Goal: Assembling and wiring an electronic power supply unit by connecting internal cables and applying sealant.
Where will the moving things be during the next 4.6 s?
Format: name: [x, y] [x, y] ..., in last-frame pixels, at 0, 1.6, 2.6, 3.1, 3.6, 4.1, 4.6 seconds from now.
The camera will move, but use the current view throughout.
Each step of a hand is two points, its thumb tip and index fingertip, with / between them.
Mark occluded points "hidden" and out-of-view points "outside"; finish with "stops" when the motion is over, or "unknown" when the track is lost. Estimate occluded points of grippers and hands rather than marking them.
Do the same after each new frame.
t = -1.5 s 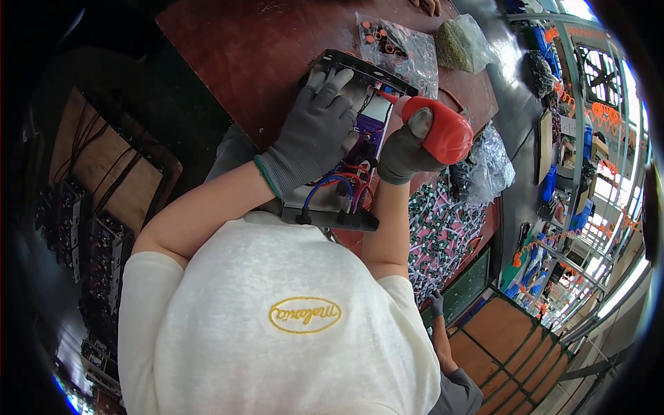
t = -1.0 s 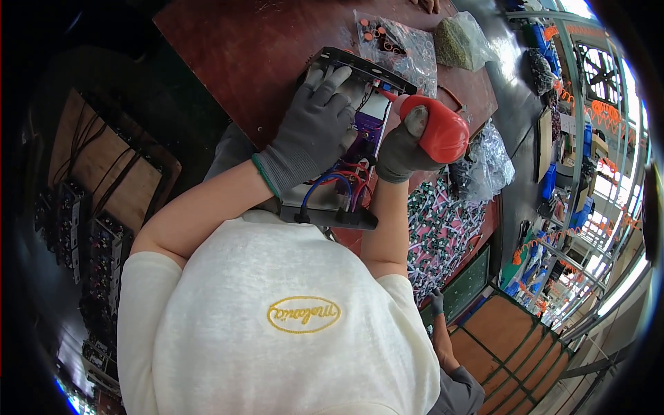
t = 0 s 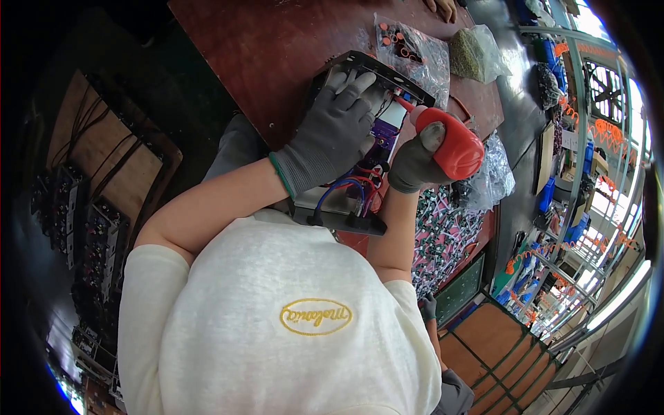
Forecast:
red squeeze bottle of sealant: [448, 141] [431, 165] [418, 157] [419, 119] [419, 115] [422, 111] [427, 110]
open power supply unit with purple board: [363, 147] [319, 119] [275, 113] [270, 110] [269, 108] [268, 107] [265, 104]
left hand: [370, 134]/[369, 113] [353, 30]/[363, 40] [283, 4]/[300, 23] [277, 5]/[296, 23] [277, 4]/[295, 23] [278, 2]/[296, 24] outside/[294, 20]
right hand: [438, 118]/[452, 123] [408, 142]/[428, 157] [445, 172]/[418, 148] [444, 112]/[430, 114] [442, 108]/[428, 110] [440, 101]/[436, 106] [438, 96]/[434, 102]

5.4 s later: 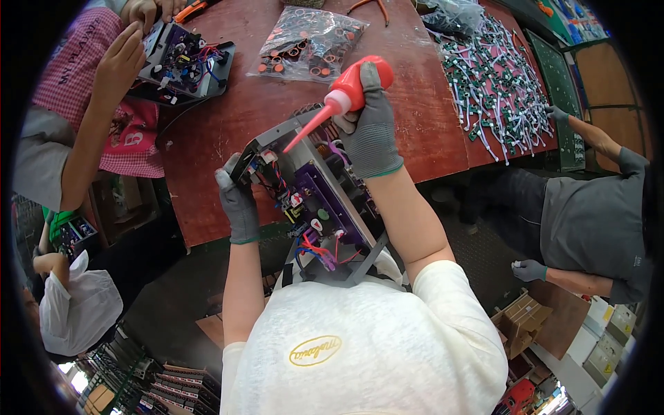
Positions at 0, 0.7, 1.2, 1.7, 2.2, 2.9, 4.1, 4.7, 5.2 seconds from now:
red squeeze bottle of sealant: [355, 85] [422, 60] [427, 34] [418, 33] [413, 43] stops
open power supply unit with purple board: [312, 195] [342, 187] [374, 168] [379, 169] [380, 174] [450, 163] [495, 153] hidden hidden
left hand: [217, 171]/[238, 153] [241, 153]/[257, 141] [290, 129]/[290, 127] [299, 114]/[300, 114] [306, 114]/[308, 108] [372, 76]/[360, 74] [300, 147]/[300, 145] [235, 255]/[236, 250] [264, 277]/[265, 274]
right hand: [369, 68]/[353, 81] [431, 42]/[415, 49] [406, 42]/[403, 37] [394, 47]/[390, 43] [406, 257]/[398, 247] [468, 205]/[458, 187] [556, 218]/[566, 205] [276, 158]/[266, 156] [260, 203]/[253, 201]

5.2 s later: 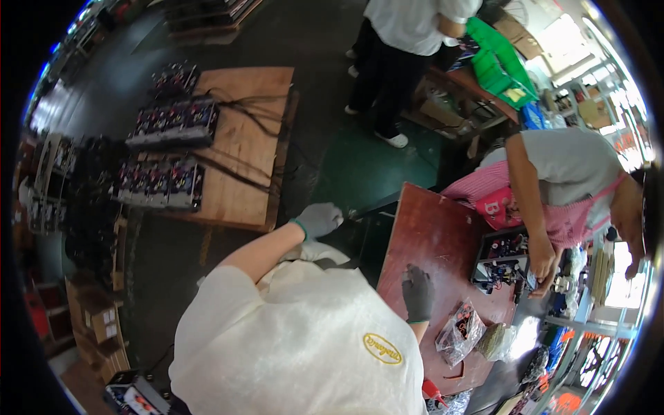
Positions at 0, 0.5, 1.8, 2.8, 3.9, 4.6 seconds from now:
open power supply unit with purple board: [503, 259] [503, 259] [503, 259] [503, 259] [478, 269] [402, 331]
left hand: [338, 222]/[336, 221] [346, 256]/[345, 251] [278, 249]/[273, 242] [273, 241]/[267, 241] [380, 224]/[395, 208] [407, 293]/[414, 288]
right hand: [407, 275]/[409, 267] [400, 312]/[396, 319] [403, 320]/[396, 327] [399, 315]/[392, 320] [466, 287]/[474, 284] [374, 366]/[379, 366]

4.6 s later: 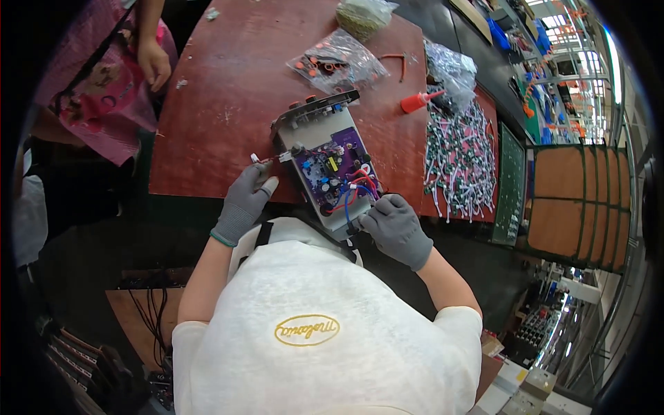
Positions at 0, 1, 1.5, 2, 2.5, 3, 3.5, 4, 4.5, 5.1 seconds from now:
open power supply unit with purple board: [328, 168] [330, 160] [328, 158] [318, 165] [312, 164] [315, 164] [322, 165] [324, 163] [329, 169] [325, 163]
thin wires with white connectors: [270, 159] [281, 145] [310, 168] [266, 139] [269, 128] [273, 125] [273, 123] hidden hidden hidden
left hand: [273, 180]/[268, 164] [285, 146]/[283, 130] [310, 162]/[318, 153] [265, 136]/[267, 127] [275, 120]/[266, 108] [278, 116]/[271, 110] [280, 116]/[273, 110] [278, 113]/[272, 107] [281, 122]/[275, 115] [279, 115]/[272, 109]
right hand: [369, 224]/[368, 220] [326, 154]/[318, 143] [349, 113]/[342, 118] [355, 107]/[341, 113] [340, 112]/[350, 118] [336, 113]/[346, 117] [339, 114]/[348, 117] [337, 111]/[347, 113] [340, 115]/[351, 77] [332, 109]/[340, 83]

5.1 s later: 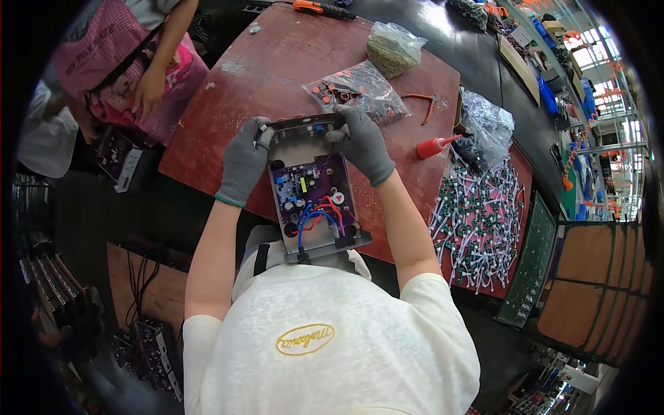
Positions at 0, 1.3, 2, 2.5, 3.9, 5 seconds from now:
thin wires with white connectors: hidden [271, 164] [269, 162] [286, 157] [276, 151] [287, 155]
left hand: [270, 129]/[267, 123] [224, 155]/[238, 152] [233, 143]/[247, 124] [281, 176]/[277, 158] [287, 159]/[285, 154] [283, 147]/[287, 141]
right hand: [328, 135]/[339, 110] [283, 166]/[282, 159] [278, 164]/[276, 154] [302, 140]/[299, 143] [304, 138]/[305, 129] [288, 161]/[290, 160]

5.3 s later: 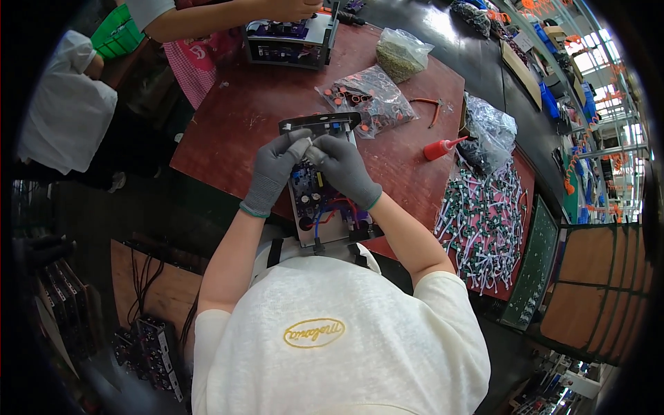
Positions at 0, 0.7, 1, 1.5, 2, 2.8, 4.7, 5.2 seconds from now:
thin wires with white connectors: [309, 145] [310, 146] [317, 150] [322, 151] [320, 152] stops
left hand: [301, 142]/[306, 136] [306, 135]/[306, 142] [294, 131]/[293, 120] [299, 136]/[300, 113] [297, 135]/[305, 117] [295, 133]/[303, 116] [298, 151]/[294, 139] [298, 140]/[294, 113]
right hand: [310, 151]/[312, 151] [309, 152]/[316, 148] [332, 148]/[340, 151] [335, 149]/[343, 154] [337, 150]/[344, 155] [342, 135]/[349, 102] [331, 138]/[339, 142] [329, 136]/[337, 138]

